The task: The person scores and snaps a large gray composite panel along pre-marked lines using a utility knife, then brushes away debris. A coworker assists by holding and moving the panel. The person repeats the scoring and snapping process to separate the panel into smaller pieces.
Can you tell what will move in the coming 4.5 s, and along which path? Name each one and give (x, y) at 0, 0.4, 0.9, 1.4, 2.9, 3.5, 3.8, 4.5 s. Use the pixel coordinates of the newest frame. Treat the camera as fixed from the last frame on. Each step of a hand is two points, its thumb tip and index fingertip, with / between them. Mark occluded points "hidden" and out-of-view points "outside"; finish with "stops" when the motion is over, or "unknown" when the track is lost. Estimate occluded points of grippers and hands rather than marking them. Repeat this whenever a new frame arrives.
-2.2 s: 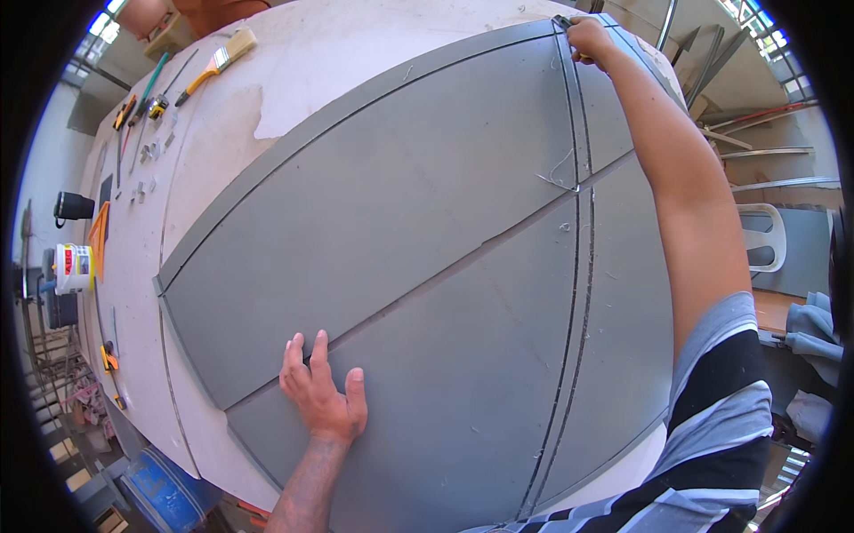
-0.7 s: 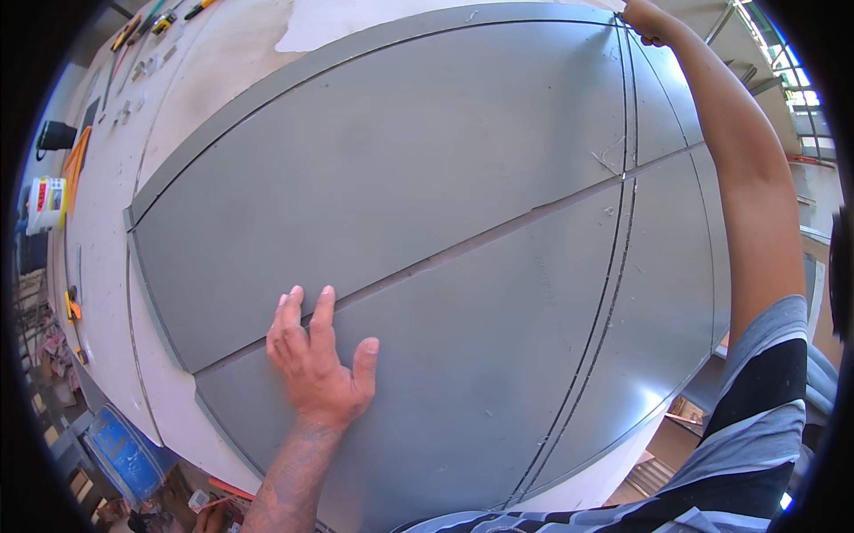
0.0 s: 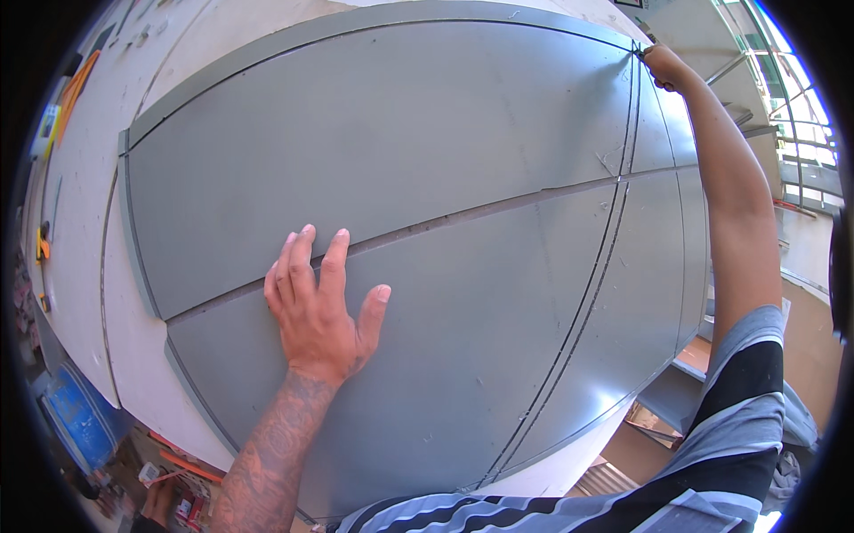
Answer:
black and yellow utility knife: (642, 55) (644, 58) (649, 54) (637, 55) (629, 154) (622, 210) (615, 242) (581, 320)
right hand: (649, 57)/(645, 65) (648, 57)/(651, 68) (649, 44)/(652, 54) (637, 65)/(639, 71) (642, 178)/(632, 152) (633, 239)/(626, 207) (623, 271)/(619, 238) (587, 360)/(588, 318)

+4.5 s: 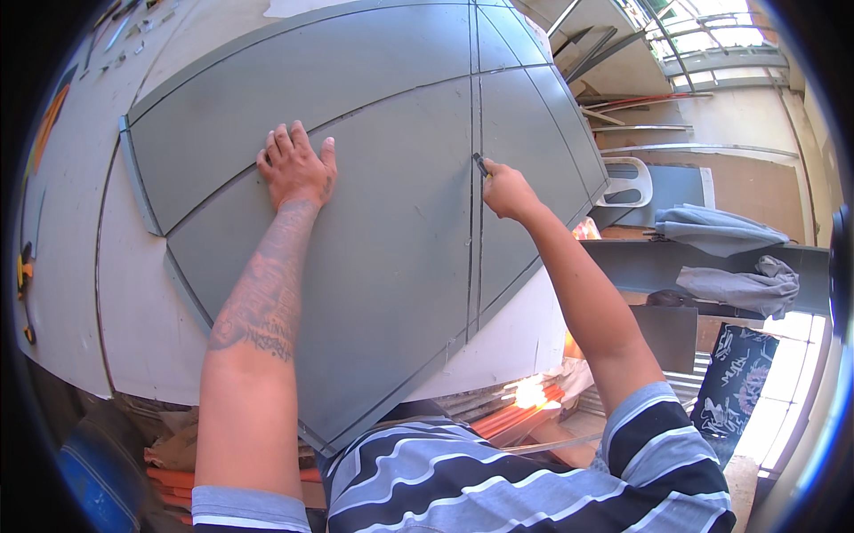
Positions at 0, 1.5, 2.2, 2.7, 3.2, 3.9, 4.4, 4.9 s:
black and yellow utility knife: (480, 165) (476, 268) (472, 319) (470, 355) (517, 418) (552, 395) (574, 373) (570, 342)
left hand: (324, 142)/(292, 124) (320, 139)/(288, 120) (320, 134)/(288, 111) (317, 133)/(287, 112) (311, 138)/(280, 115) (442, 309)/(442, 305) (452, 353)/(444, 344) (546, 317)/(544, 306)
right hand: (498, 188)/(488, 168) (485, 307)/(485, 272) (478, 363)/(480, 328) (474, 398)/(477, 363) (513, 437)/(529, 415) (550, 406)/(558, 391) (569, 387)/(574, 373) (569, 354)/(569, 339)

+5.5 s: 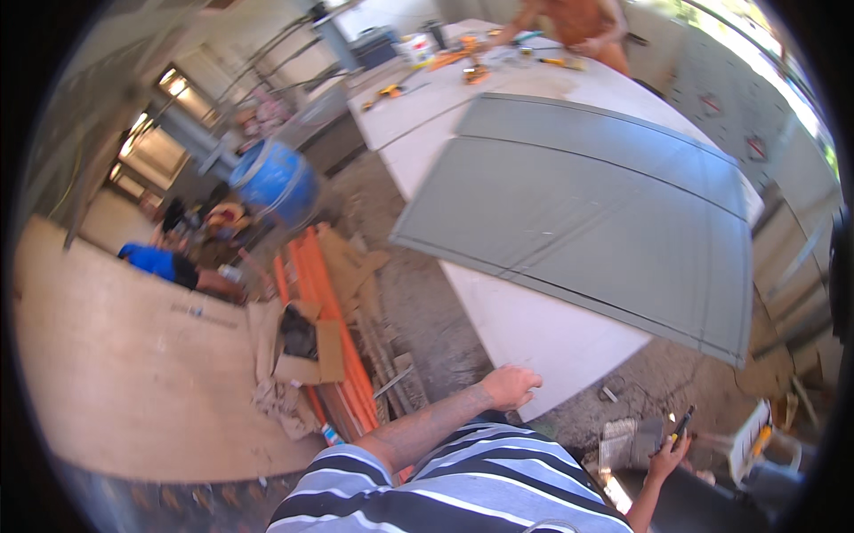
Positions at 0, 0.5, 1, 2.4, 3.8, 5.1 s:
black and yellow utility knife: (682, 428) (652, 401) (703, 414) (797, 391) (814, 165) hidden
left hand: (530, 397)/(534, 389) (544, 386)/(551, 378) (640, 289)/(616, 253) (766, 254)/(764, 246) (787, 174)/(782, 171) (773, 144)/(769, 142)
right hand: (670, 438)/(684, 426) (639, 416)/(653, 399) (694, 420)/(702, 415) (795, 398)/(799, 392) (815, 173)/(815, 164) (809, 154)/(809, 155)

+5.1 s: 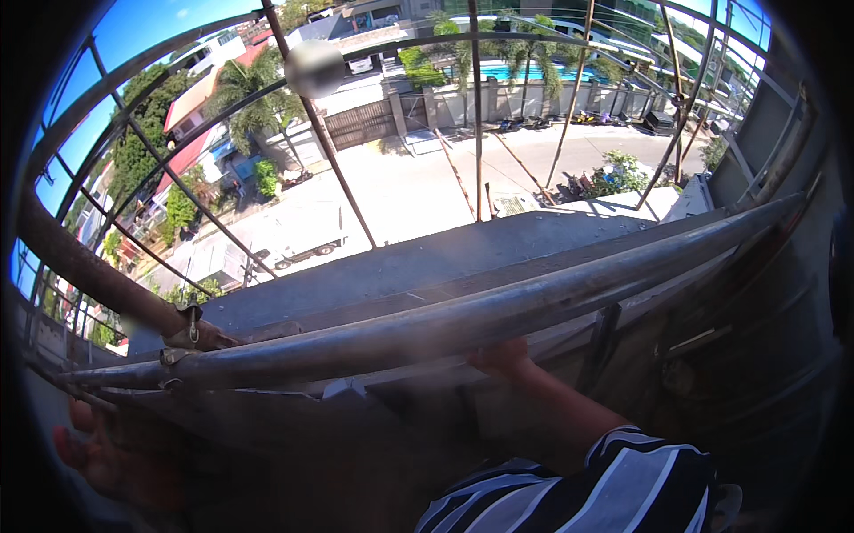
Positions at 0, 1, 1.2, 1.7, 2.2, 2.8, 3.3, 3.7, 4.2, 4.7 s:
black and yellow utility knife: hidden (278, 474) (235, 515) outside outside outside outside outside outside outside
left hand: (389, 499)/(380, 494) outside outside outside outside outside outside outside outside outside
right hand: (468, 342)/(470, 324) (296, 486)/(289, 480) (249, 522)/(247, 519) outside outside outside outside outside outside outside

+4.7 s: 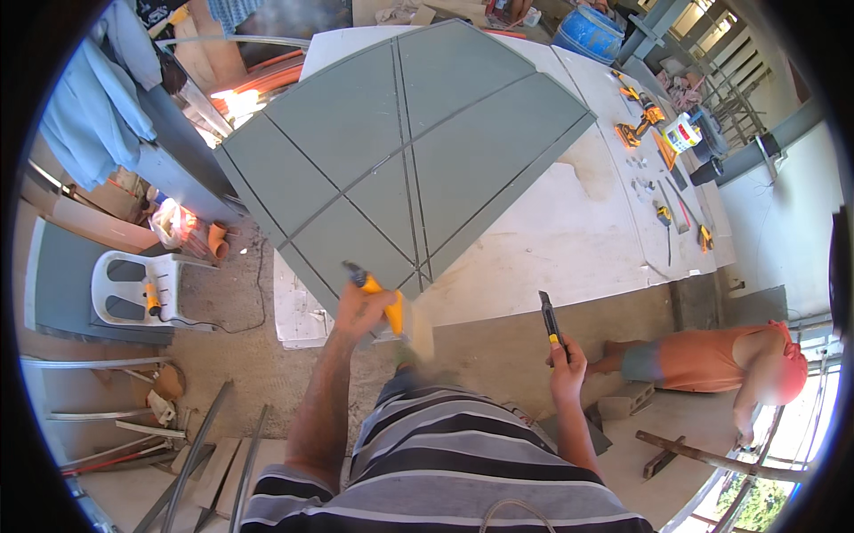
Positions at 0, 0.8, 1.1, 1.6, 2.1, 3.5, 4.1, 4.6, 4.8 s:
black and yellow utility knife: (550, 324) (399, 284) (410, 279) (411, 282) (429, 292) (429, 297) (504, 364) (453, 486) (444, 503)
yellow-handled paintbrush: (394, 310) (329, 321) (345, 284) (337, 281) (318, 278) (315, 277) (397, 221) (425, 304) (426, 175)
left hand: (389, 290)/(379, 291) (313, 310)/(307, 312) (334, 270)/(329, 270) (335, 269)/(329, 268) (315, 267)/(309, 264) (310, 265)/(308, 263) (394, 207)/(395, 206) (433, 297)/(429, 295) (423, 170)/(424, 169)
right hand: (553, 344)/(551, 337) (412, 311)/(413, 287) (410, 314)/(418, 291) (408, 315)/(419, 296) (432, 321)/(440, 301) (434, 313)/(440, 301) (493, 392)/(503, 377) (444, 491)/(449, 488) (439, 506)/(444, 505)

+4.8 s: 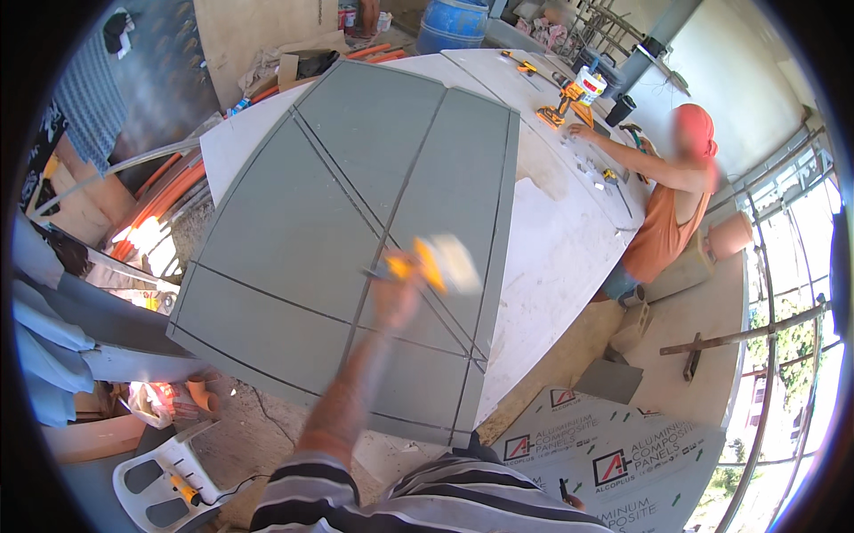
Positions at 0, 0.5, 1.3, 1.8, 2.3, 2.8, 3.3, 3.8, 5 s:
black and yellow utility knife: (564, 492) (560, 477) (552, 499) (565, 484) (553, 490) (604, 405) (467, 289) (222, 295) (254, 281)
yellow-handled paintbrush: (427, 265) (314, 221) (438, 288) (335, 165) (502, 207) (553, 387) (486, 330) (404, 240) (477, 254)
left hand: (420, 261)/(413, 256) (307, 215)/(301, 219) (434, 289)/(429, 291) (351, 177)/(346, 174) (500, 224)/(506, 212) (556, 396)/(550, 383) (448, 312)/(442, 312) (236, 297)/(240, 305) (264, 294)/(249, 292)
right hand: (564, 496)/(565, 492) (561, 485)/(563, 480) (549, 505)/(551, 503) (562, 494)/(565, 489) (551, 498)/(553, 494) (589, 428)/(594, 410) (465, 343)/(461, 332) (384, 226)/(381, 232) (468, 239)/(452, 237)

